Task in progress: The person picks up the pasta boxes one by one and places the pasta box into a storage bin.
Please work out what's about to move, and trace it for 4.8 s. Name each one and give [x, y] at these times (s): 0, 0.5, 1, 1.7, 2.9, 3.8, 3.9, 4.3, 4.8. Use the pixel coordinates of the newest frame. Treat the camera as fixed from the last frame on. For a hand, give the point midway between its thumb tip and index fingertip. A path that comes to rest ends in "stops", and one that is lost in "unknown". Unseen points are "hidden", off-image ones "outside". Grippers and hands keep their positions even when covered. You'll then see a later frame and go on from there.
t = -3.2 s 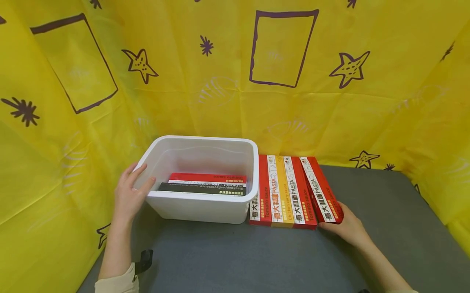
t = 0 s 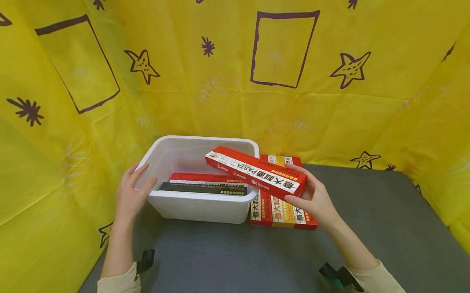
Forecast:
red pasta box: [256, 173] [243, 170] [236, 169] [224, 167] [208, 174] stops
red pasta box: [303, 211] [303, 211] [303, 211] [303, 211] [303, 211] [303, 211] [303, 211] [303, 211] [301, 190]
right hand: [284, 180] [266, 169] [259, 164] [254, 159] [273, 171] [302, 192] [305, 194] [308, 205] [305, 210]

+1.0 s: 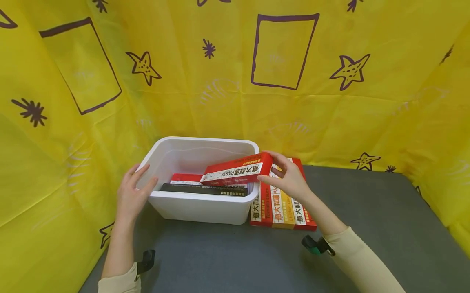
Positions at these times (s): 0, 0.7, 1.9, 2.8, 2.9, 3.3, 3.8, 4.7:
red pasta box: [236, 169] [224, 167] [209, 175] stops
red pasta box: [303, 212] [303, 212] [303, 212] [303, 212] [303, 212] [303, 212] [300, 190] [300, 190]
right hand: [259, 165] [254, 160] [273, 172] [302, 192] [305, 195] [308, 206] [305, 211] [304, 212]

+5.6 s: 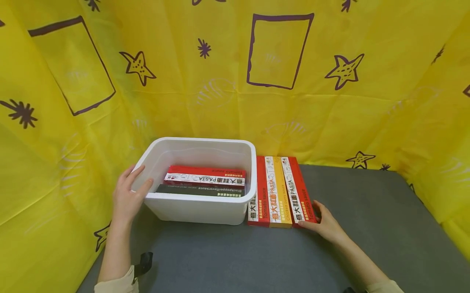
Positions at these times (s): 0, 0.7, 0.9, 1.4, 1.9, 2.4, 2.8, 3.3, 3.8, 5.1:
red pasta box: [298, 190] [298, 189] [298, 189] [299, 190] [301, 189] [304, 187] [306, 186] [311, 181] [306, 170] [249, 178]
right hand: [306, 213] [296, 213] [300, 212] [301, 214] [306, 211] [311, 206] [315, 202] [322, 197] [322, 189] [283, 190]

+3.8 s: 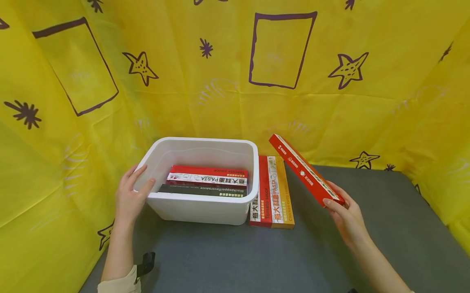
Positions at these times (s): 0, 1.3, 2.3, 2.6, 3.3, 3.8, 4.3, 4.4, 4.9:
red pasta box: [308, 171] [251, 178] [237, 180] [232, 180] [209, 182] [201, 188] stops
right hand: [325, 190] [284, 190] [277, 171] [269, 173] [251, 179] [255, 183] [265, 184] [267, 185] [276, 188]

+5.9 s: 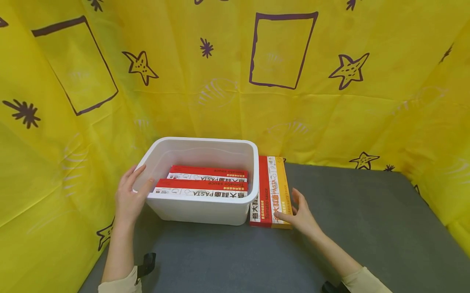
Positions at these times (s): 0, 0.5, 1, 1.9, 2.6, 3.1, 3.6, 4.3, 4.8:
yellow pasta box: [280, 190] [280, 191] [279, 190] [279, 190] [281, 189] [287, 186] [291, 184] [297, 179] [303, 177]
right hand: [283, 202] [282, 208] [279, 212] [277, 212] [279, 211] [291, 203] [299, 197] [311, 190] [321, 187]

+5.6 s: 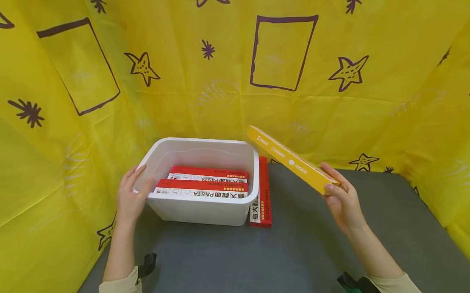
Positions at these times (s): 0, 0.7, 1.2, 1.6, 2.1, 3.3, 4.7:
yellow pasta box: [293, 160] [260, 166] [243, 170] [234, 169] [226, 168] [206, 171] [206, 171]
right hand: [322, 174] [293, 171] [273, 166] [265, 167] [260, 164] [250, 165] [269, 191]

